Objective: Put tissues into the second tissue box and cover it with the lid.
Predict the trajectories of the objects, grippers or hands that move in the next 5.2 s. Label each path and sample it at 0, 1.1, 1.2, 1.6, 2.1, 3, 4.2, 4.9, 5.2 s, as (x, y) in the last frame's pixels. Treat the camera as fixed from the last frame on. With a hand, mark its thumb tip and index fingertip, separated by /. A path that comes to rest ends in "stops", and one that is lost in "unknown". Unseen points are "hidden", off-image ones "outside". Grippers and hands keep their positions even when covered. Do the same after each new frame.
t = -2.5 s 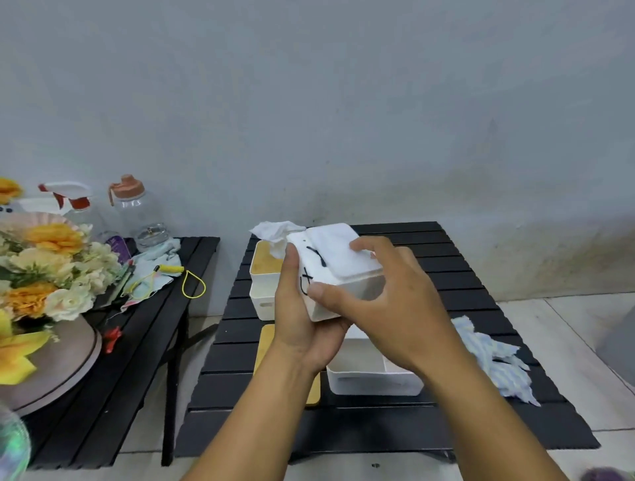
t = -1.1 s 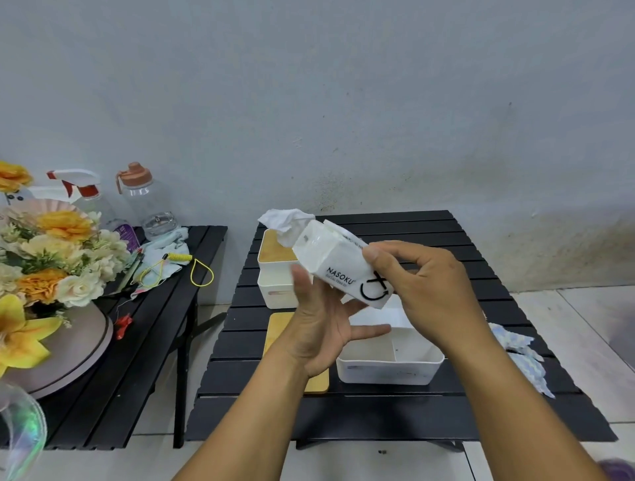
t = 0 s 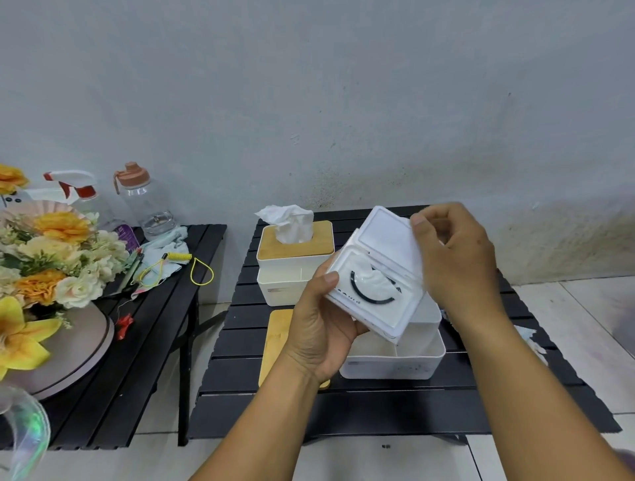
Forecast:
white tissue pack with smiley face: (375, 286) (352, 277) (353, 277) (356, 277) (360, 281) (361, 280) (386, 288) (383, 296) (381, 302)
white tissue sheet: (375, 282) (359, 268) (361, 268) (363, 266) (366, 253) (359, 249) (390, 246) (383, 275) (380, 292)
left hand: (353, 271)/(365, 252) (336, 264)/(335, 247) (337, 266)/(335, 245) (337, 266)/(341, 255) (340, 267)/(350, 266) (333, 264)/(344, 261) (385, 311)/(360, 253) (379, 315)/(359, 267) (364, 306)/(348, 265)
right hand: (418, 214)/(417, 224) (359, 262)/(363, 269) (359, 262)/(363, 269) (374, 254)/(373, 264) (385, 243)/(384, 250) (374, 250)/(371, 256) (404, 272)/(398, 256) (405, 289)/(395, 276) (413, 296)/(419, 297)

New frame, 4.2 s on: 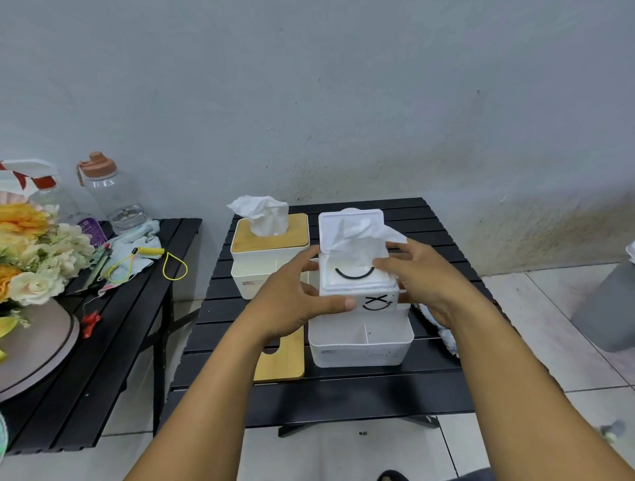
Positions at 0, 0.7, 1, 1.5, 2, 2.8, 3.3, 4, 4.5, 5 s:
white tissue pack with smiley face: (357, 277) (355, 286) (353, 292) (357, 297) (357, 297) (357, 297) (357, 297) (357, 297) hidden hidden
white plastic tissue box: (360, 335) (360, 335) (360, 335) (360, 335) (360, 335) (360, 335) (360, 335) (391, 319) stops
wooden lid with oval slot: (281, 352) (281, 352) (281, 352) (281, 352) (281, 352) (281, 352) (281, 352) (281, 290) (375, 275) (372, 279)
white tissue sheet: (361, 236) (356, 265) (352, 281) (351, 284) (356, 269) (351, 274) (359, 278) stops
left hand: (355, 299)/(332, 243) (351, 304)/(332, 258) (336, 296)/(322, 256) (326, 291)/(322, 264) (325, 291)/(321, 264) (323, 290)/(320, 264) (277, 305)/(249, 283) (288, 318)/(258, 256) (358, 310)/(370, 242) (350, 313)/(374, 250)
right hand: (374, 261)/(369, 246) (376, 279)/(367, 266) (385, 285)/(390, 286) (381, 275)/(374, 273) (398, 262)/(375, 251) (392, 273)/(369, 266) (404, 265)/(387, 237) (416, 297)/(400, 296) (410, 306)/(397, 301) (408, 315)/(394, 287)

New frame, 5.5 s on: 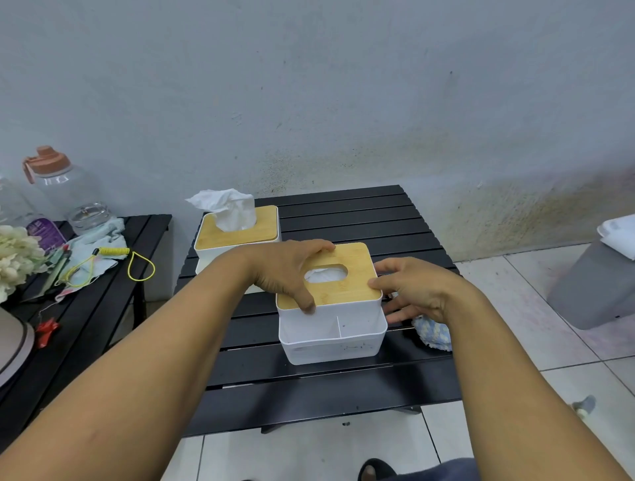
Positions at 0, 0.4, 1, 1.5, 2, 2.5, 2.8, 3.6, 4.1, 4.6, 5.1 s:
white plastic tissue box: (331, 321) (332, 322) (328, 322) (324, 311) (305, 327) (298, 325) (300, 322) (305, 321) (321, 322) (316, 323) (321, 332)
wooden lid with oval slot: (329, 276) (329, 276) (322, 276) (317, 263) (293, 275) (295, 268) (296, 265) (298, 265) (312, 275) (303, 271) (314, 277)
white tissue sheet: (325, 275) (325, 275) (325, 275) (320, 262) (305, 274) (304, 266) (304, 261) (312, 254) (306, 244) (309, 251) (316, 260)
left hand: (313, 310)/(332, 244) (329, 302)/(328, 233) (279, 262)/(283, 271) (293, 284)/(279, 252) (286, 302)/(258, 246) (294, 300)/(259, 244) (291, 295)/(256, 244) (291, 295)/(260, 251) (297, 301)/(272, 264) (296, 299)/(273, 262) (305, 308)/(282, 265)
right hand: (370, 286)/(361, 277) (368, 277)/(362, 277) (365, 275)/(360, 280) (366, 258)/(350, 260) (299, 261)/(305, 270) (294, 262)/(296, 276) (316, 257)/(309, 269) (314, 253)/(319, 247) (319, 210)/(319, 203) (334, 246)/(317, 249) (308, 265)/(330, 263)

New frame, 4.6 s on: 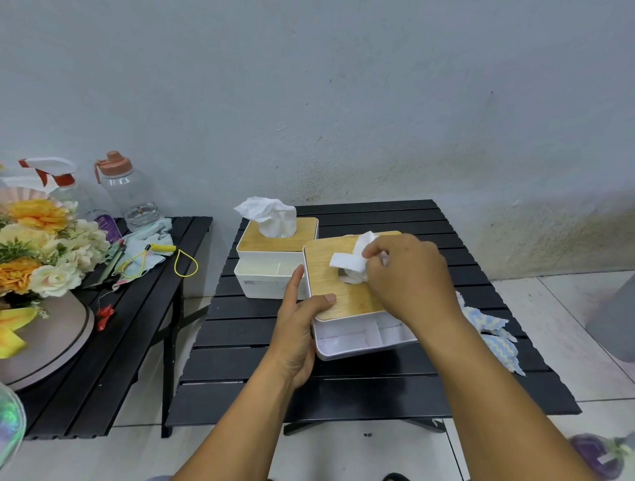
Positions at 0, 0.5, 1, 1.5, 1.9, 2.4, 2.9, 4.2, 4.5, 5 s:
white plastic tissue box: (359, 325) (364, 334) (369, 327) (370, 332) (370, 332) (367, 326) stops
wooden lid with oval slot: (352, 276) (363, 282) (360, 280) (364, 279) (366, 279) (362, 272) (364, 278) stops
white tissue sheet: (355, 258) (361, 266) (367, 253) (365, 264) (365, 267) (366, 251) (364, 260) (374, 258) (370, 267) (361, 268)
right hand: (380, 254)/(362, 256) (353, 271)/(375, 270) (371, 261)/(375, 260) (374, 280)/(356, 291) (364, 275)/(361, 297) (368, 269)/(357, 283) (360, 273)/(359, 291) (378, 273)/(360, 287) (382, 272)/(376, 258) (369, 267)/(367, 257)

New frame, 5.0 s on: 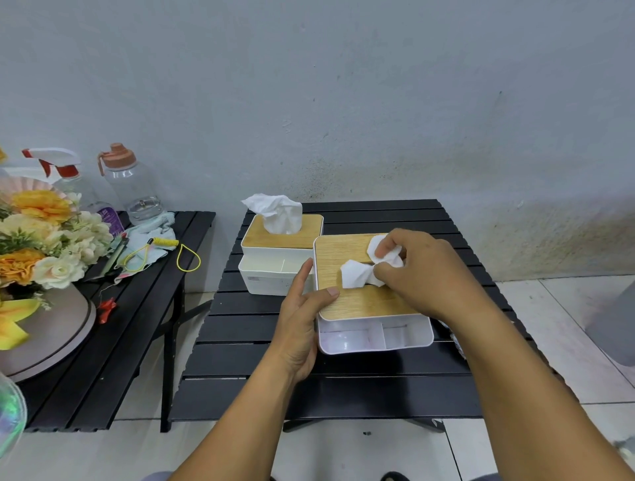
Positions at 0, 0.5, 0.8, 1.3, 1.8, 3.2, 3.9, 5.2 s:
white tissue sheet: (369, 266) (355, 270) (360, 265) (367, 264) (362, 281) hidden (363, 276) (368, 273)
right hand: (378, 265)/(375, 255) (355, 270)/(364, 296) (348, 260)/(357, 282) (350, 261)/(371, 302) (369, 254)/(367, 271) (360, 255)/(362, 274) (365, 252)/(357, 275) (389, 262)/(374, 266)

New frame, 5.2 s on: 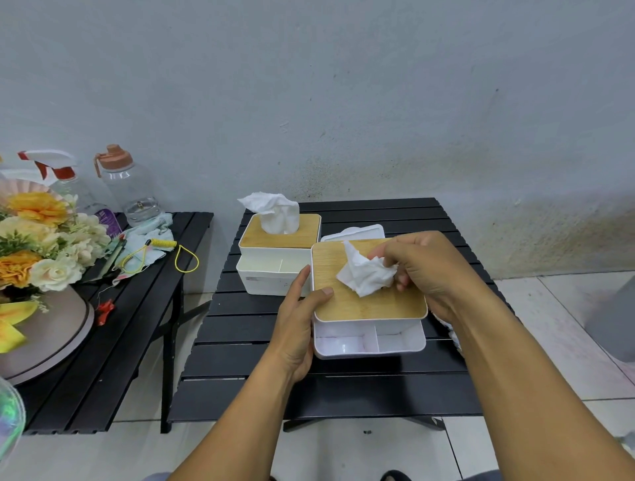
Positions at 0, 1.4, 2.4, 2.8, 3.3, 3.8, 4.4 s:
white plastic tissue box: (369, 327) (373, 337) (393, 311) (391, 299) (378, 274) (379, 262) (376, 258)
wooden lid with oval slot: (367, 283) (371, 294) (389, 266) (388, 260) (375, 239) (377, 229) (377, 229)
white tissue sheet: (365, 272) (367, 271) (385, 248) (390, 247) (373, 226) (375, 217) (375, 217)
left hand: (337, 295)/(322, 268) (336, 301)/(333, 278) (350, 271)/(361, 276) (347, 256)/(359, 271) (344, 244)/(348, 255) (348, 231)/(349, 245) (315, 262)/(310, 262)
right hand: (386, 261)/(371, 265) (379, 272)/(374, 270) (444, 256)/(424, 282) (434, 264)/(420, 277) (407, 257)/(406, 255) (410, 260)/(414, 251) (396, 265)/(395, 255)

